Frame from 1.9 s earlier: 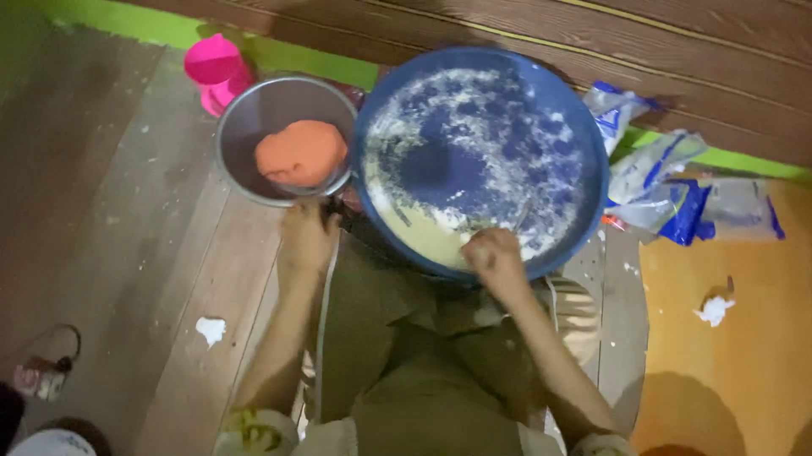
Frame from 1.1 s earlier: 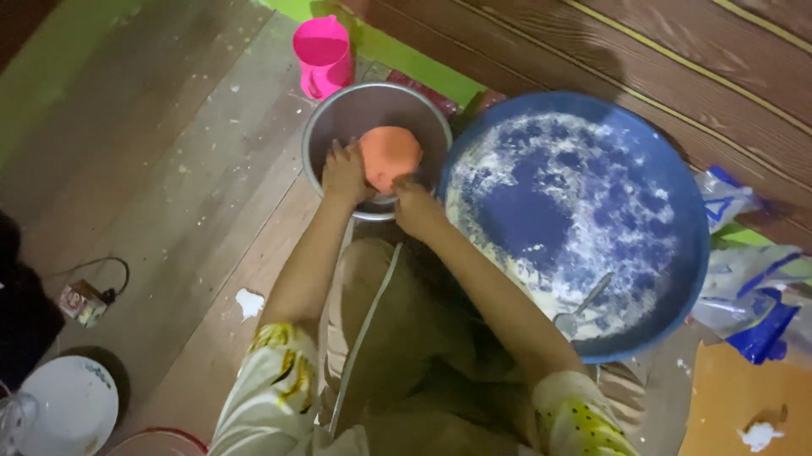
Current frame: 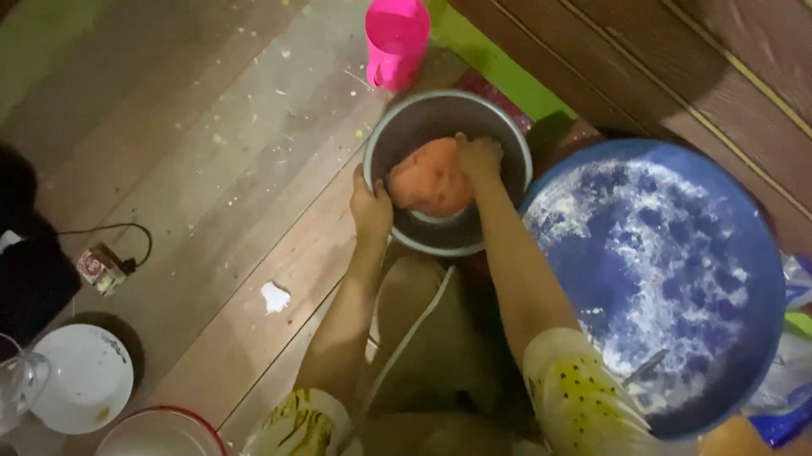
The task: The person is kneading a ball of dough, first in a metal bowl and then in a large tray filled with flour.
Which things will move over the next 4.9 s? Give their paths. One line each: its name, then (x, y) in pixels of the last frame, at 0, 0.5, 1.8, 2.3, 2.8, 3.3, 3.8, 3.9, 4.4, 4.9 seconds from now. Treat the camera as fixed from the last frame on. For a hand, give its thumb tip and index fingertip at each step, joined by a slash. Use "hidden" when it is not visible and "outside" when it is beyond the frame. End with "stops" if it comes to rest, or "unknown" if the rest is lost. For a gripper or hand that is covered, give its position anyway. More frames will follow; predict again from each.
large lump of orange dough: (431, 177) (429, 194) (433, 189) (438, 196) (439, 183) (435, 188) (440, 192) (438, 198) (444, 195) (441, 173)
right hand: (460, 134)/(479, 145) (436, 196)/(462, 194) (424, 147)/(442, 158) (424, 224)/(432, 202) (401, 202)/(407, 201) (411, 149)/(437, 146) (423, 181)/(428, 159) (435, 192)/(442, 169) (432, 210)/(441, 214) (424, 178)/(433, 167)

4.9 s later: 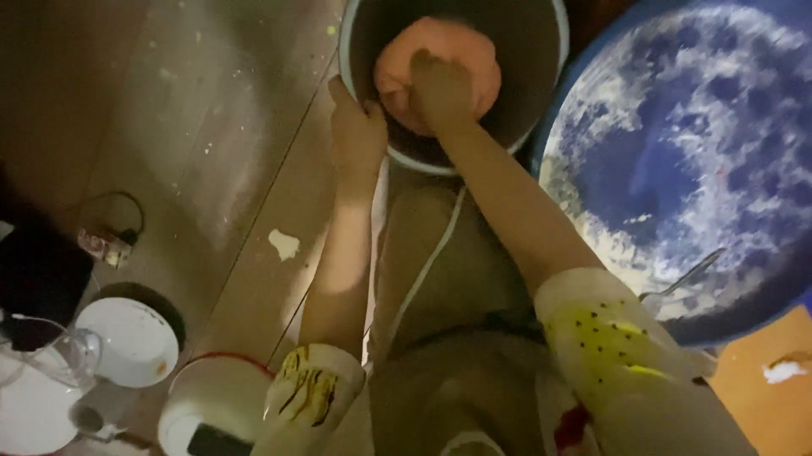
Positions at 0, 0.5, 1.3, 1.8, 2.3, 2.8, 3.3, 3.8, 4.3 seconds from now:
metal bowl: (453, 61) (459, 71) (452, 68) (447, 80) (443, 89) (444, 89) (443, 73) stops
large lump of orange dough: (436, 73) (437, 88) (444, 85) (448, 92) (432, 123) (435, 106) (430, 72) (427, 70) (428, 62)
left hand: (362, 106)/(345, 85) (368, 107)/(351, 86) (368, 124)/(351, 104) (357, 115)/(339, 92) (349, 107)/(337, 90) (377, 95)/(337, 48) (443, 96)/(444, 53) (439, 58)/(435, 58) (444, 56)/(441, 52)
right hand: (416, 82)/(425, 66) (458, 38)/(478, 55) (447, 91)/(449, 93) (442, 41)/(453, 24) (392, 126)/(396, 83) (424, 121)/(434, 79) (436, 106)/(458, 59) (436, 116)/(469, 37) (445, 73)/(464, 36)

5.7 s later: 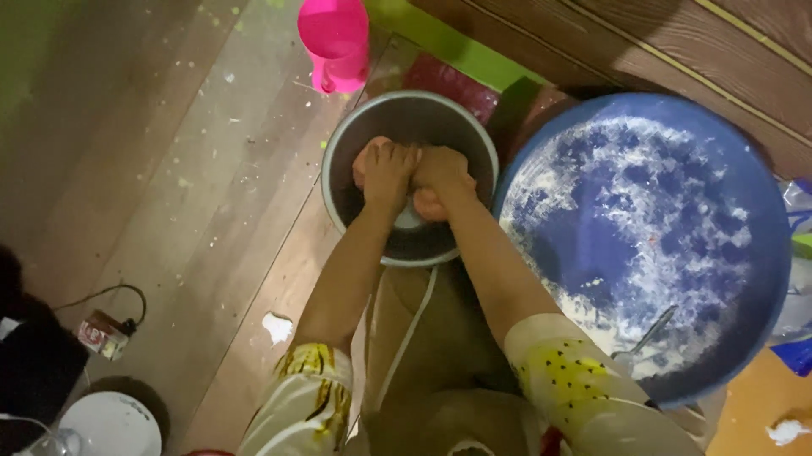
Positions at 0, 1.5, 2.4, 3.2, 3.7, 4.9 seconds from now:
smaller piece of orange dough: (431, 200) (426, 225) (619, 261) (587, 232) (584, 240) (603, 262)
metal spoon: (646, 338) (646, 338) (646, 338) (646, 338) (633, 343) (705, 366)
left hand: (408, 167)/(414, 146) (411, 151)/(409, 155) (589, 282)/(596, 221) (577, 266)/(575, 245) (572, 241)/(564, 229) (585, 265)/(584, 246)
right hand: (414, 171)/(420, 168) (398, 219)/(427, 199) (656, 249)/(644, 228) (545, 230)/(559, 225) (664, 326)/(660, 310) (745, 389)/(745, 378)

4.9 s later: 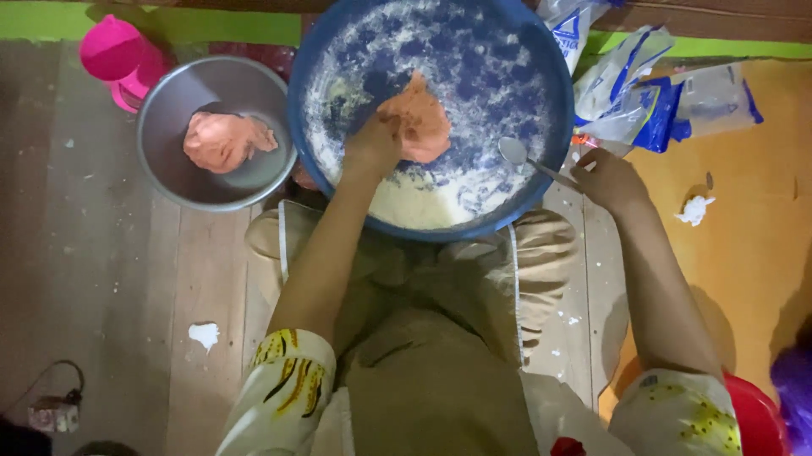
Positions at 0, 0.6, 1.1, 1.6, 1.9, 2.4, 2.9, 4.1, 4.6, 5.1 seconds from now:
smaller piece of orange dough: (415, 123) (415, 129) (394, 134) (402, 131) (408, 135) stops
left hand: (397, 131)/(397, 119) (393, 150)/(396, 145) (376, 157)/(377, 161) (440, 185)/(398, 134) (411, 169)/(407, 133) (408, 152)/(404, 163) (397, 152)/(393, 149) (417, 141)/(416, 136) (406, 154)/(407, 161) (412, 172)/(413, 145)
right hand: (576, 168)/(582, 163) (410, 87)/(420, 97) (398, 154)/(405, 147) (391, 121)/(398, 115) (432, 93)/(433, 110) (415, 115)/(415, 117) (414, 158)/(409, 145) (420, 124)/(421, 108) (416, 170)/(417, 152) (424, 88)/(424, 94)

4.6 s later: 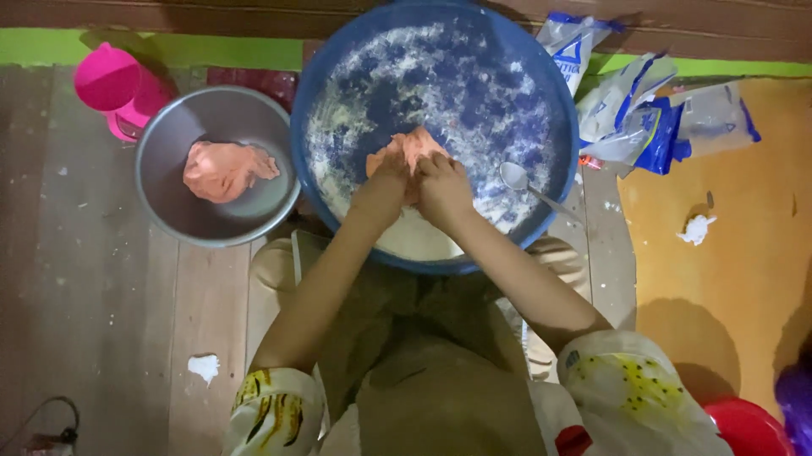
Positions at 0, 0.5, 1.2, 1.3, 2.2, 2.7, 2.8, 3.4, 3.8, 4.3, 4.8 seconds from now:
left hand: (408, 179)/(409, 185) (415, 197)/(415, 170) (419, 180)/(419, 180) (420, 187)/(418, 178) (410, 178)/(408, 140) (418, 178)/(409, 165) (418, 178)/(408, 162) (413, 180)/(406, 174) (404, 191)/(399, 174) (419, 191)/(412, 159) (417, 170)/(414, 173)
right hand: (418, 194)/(419, 176) (425, 113)/(425, 119) (421, 152)/(421, 148) (421, 168)/(422, 168) (415, 171)/(413, 165) (463, 141)/(458, 151) (461, 139)/(458, 147) (409, 156)/(420, 149) (400, 149)/(409, 146) (435, 112)/(436, 119) (410, 122)/(420, 119)

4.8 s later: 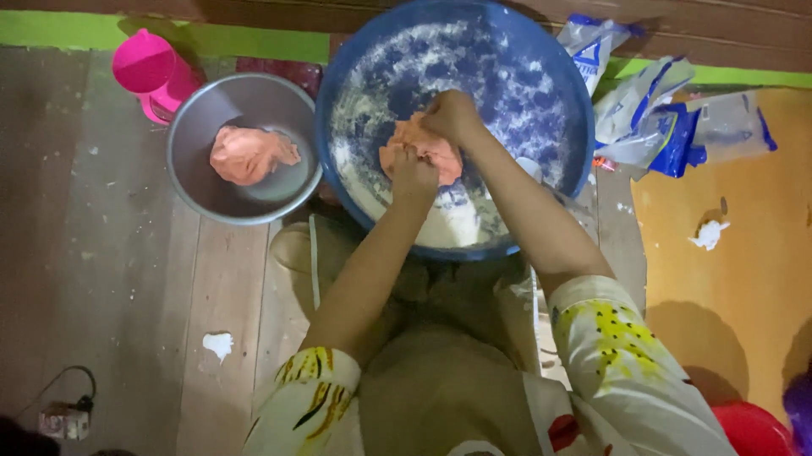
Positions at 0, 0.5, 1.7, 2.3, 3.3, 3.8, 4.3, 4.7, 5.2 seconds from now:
left hand: (426, 170)/(423, 172) (423, 175)/(422, 179) (429, 181)/(429, 175) (409, 175)/(411, 184) (377, 158)/(389, 154) (419, 183)/(416, 183) (406, 164)/(405, 172) (412, 150)/(414, 151) (414, 186)/(410, 158)
right hand: (421, 123)/(431, 120) (438, 185)/(432, 156) (399, 114)/(411, 120) (427, 169)/(428, 161) (427, 109)/(430, 113) (407, 134)/(412, 143) (430, 160)/(422, 151) (412, 169)/(411, 152) (459, 113)/(456, 113)

